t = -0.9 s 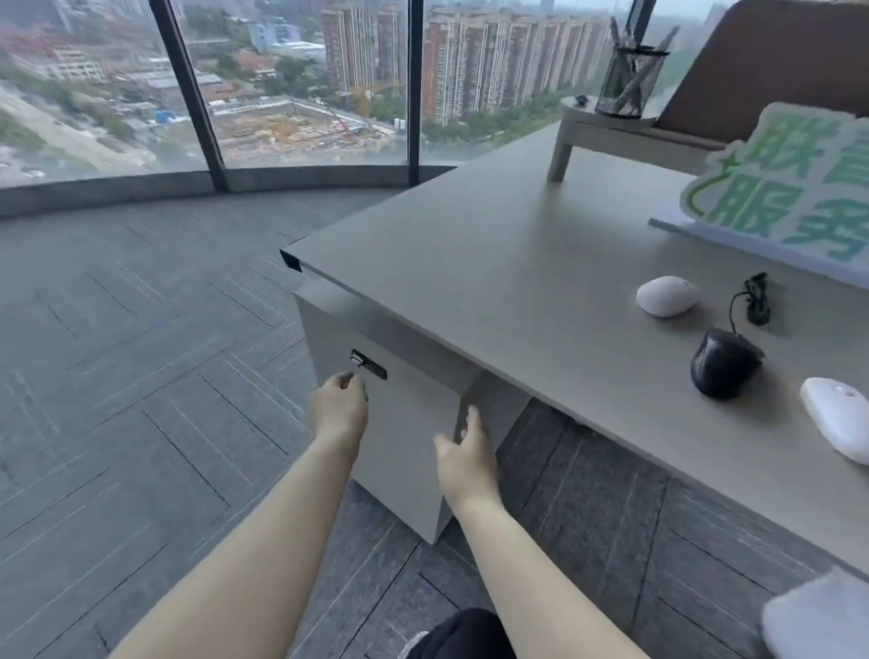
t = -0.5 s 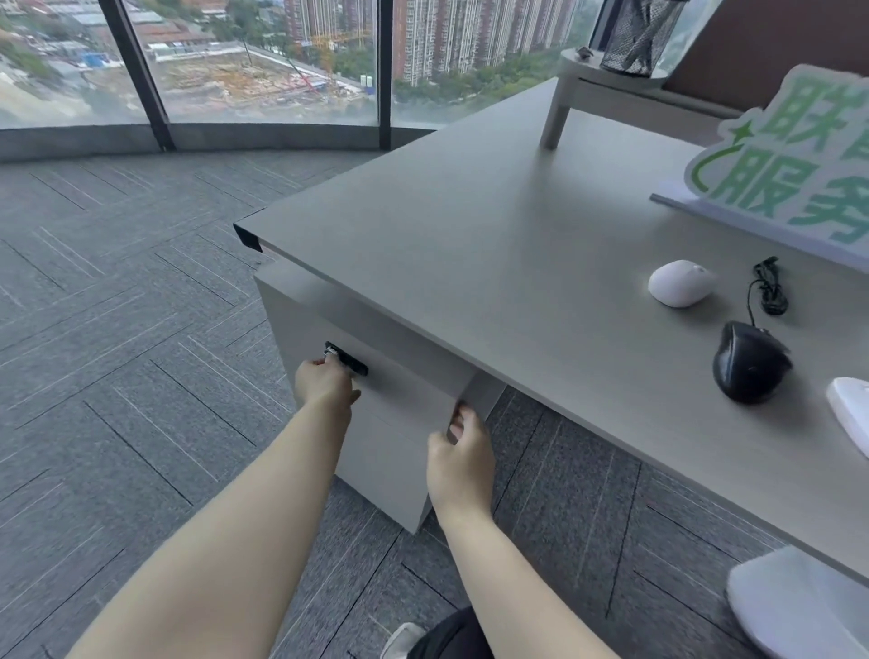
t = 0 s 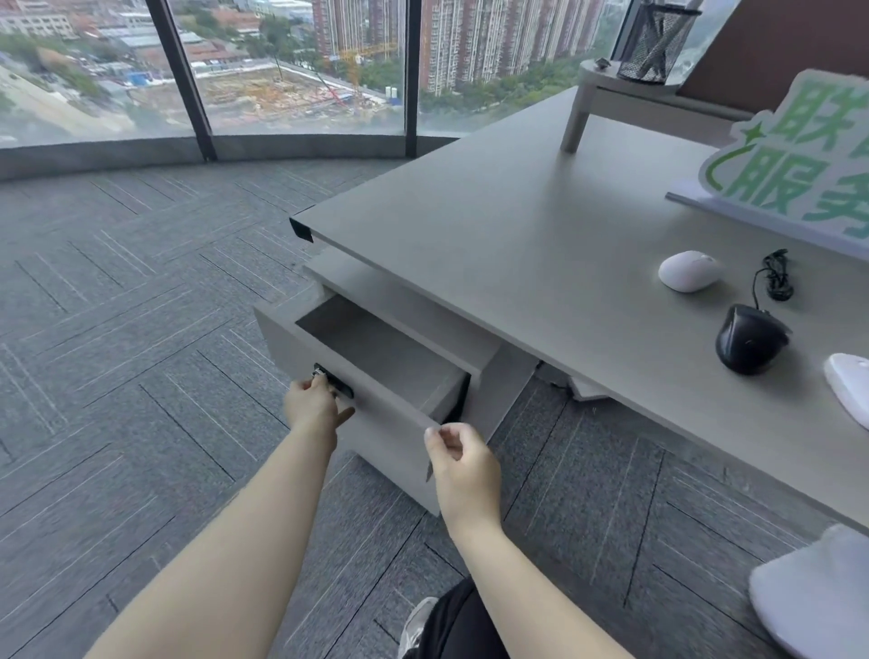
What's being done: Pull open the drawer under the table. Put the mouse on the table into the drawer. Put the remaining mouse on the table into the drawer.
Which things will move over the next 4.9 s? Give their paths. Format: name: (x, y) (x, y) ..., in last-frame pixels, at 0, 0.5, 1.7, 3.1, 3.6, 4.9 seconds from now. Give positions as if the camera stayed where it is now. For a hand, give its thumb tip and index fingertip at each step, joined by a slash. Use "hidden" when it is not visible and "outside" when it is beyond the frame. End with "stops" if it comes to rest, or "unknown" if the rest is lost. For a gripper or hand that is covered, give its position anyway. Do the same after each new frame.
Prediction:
gray cabinet drawer: (369, 374) (305, 440) (287, 458) stops
black wired mouse: (751, 340) (751, 340) (765, 334) (315, 362) (342, 395) hidden
flat white wireless mouse: (851, 386) hidden (850, 384) (376, 385) (375, 398) hidden
rounded white wireless mouse: (690, 270) (690, 270) (690, 270) (690, 270) (690, 270) (731, 274)
left hand: (322, 380)/(326, 382) (201, 483)/(212, 479) (814, 370)/(784, 310) (321, 374)/(300, 348) (346, 404)/(331, 380) (718, 292)/(697, 264)
right hand: (431, 429)/(431, 433) (301, 586)/(321, 593) (845, 399)/outside (375, 394)/(381, 371) (384, 406)/(387, 374) outside

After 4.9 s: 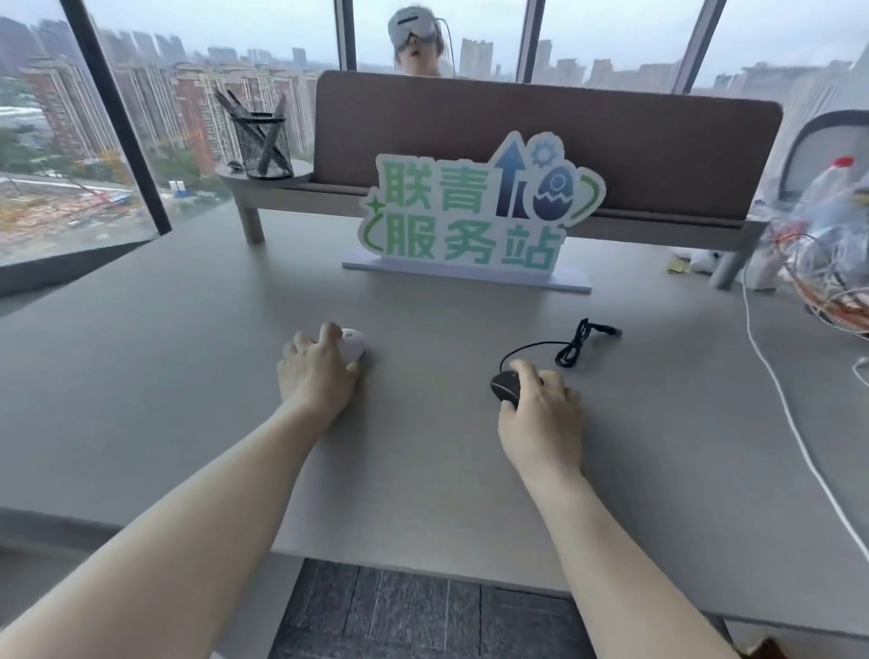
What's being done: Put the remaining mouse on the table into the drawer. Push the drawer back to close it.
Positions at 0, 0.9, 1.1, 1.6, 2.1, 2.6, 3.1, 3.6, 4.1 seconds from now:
gray cabinet drawer: outside outside outside outside outside outside outside outside (24, 553)
rounded white wireless mouse: (345, 347) outside outside outside outside outside outside outside hidden
black and gray wired mouse: (515, 389) outside outside outside outside outside outside outside hidden
left hand: (355, 360)/(334, 339) outside outside outside outside outside outside outside (14, 592)/outside
right hand: (512, 406)/(515, 368) outside outside outside outside outside outside outside/(120, 568) (97, 570)/(153, 533)

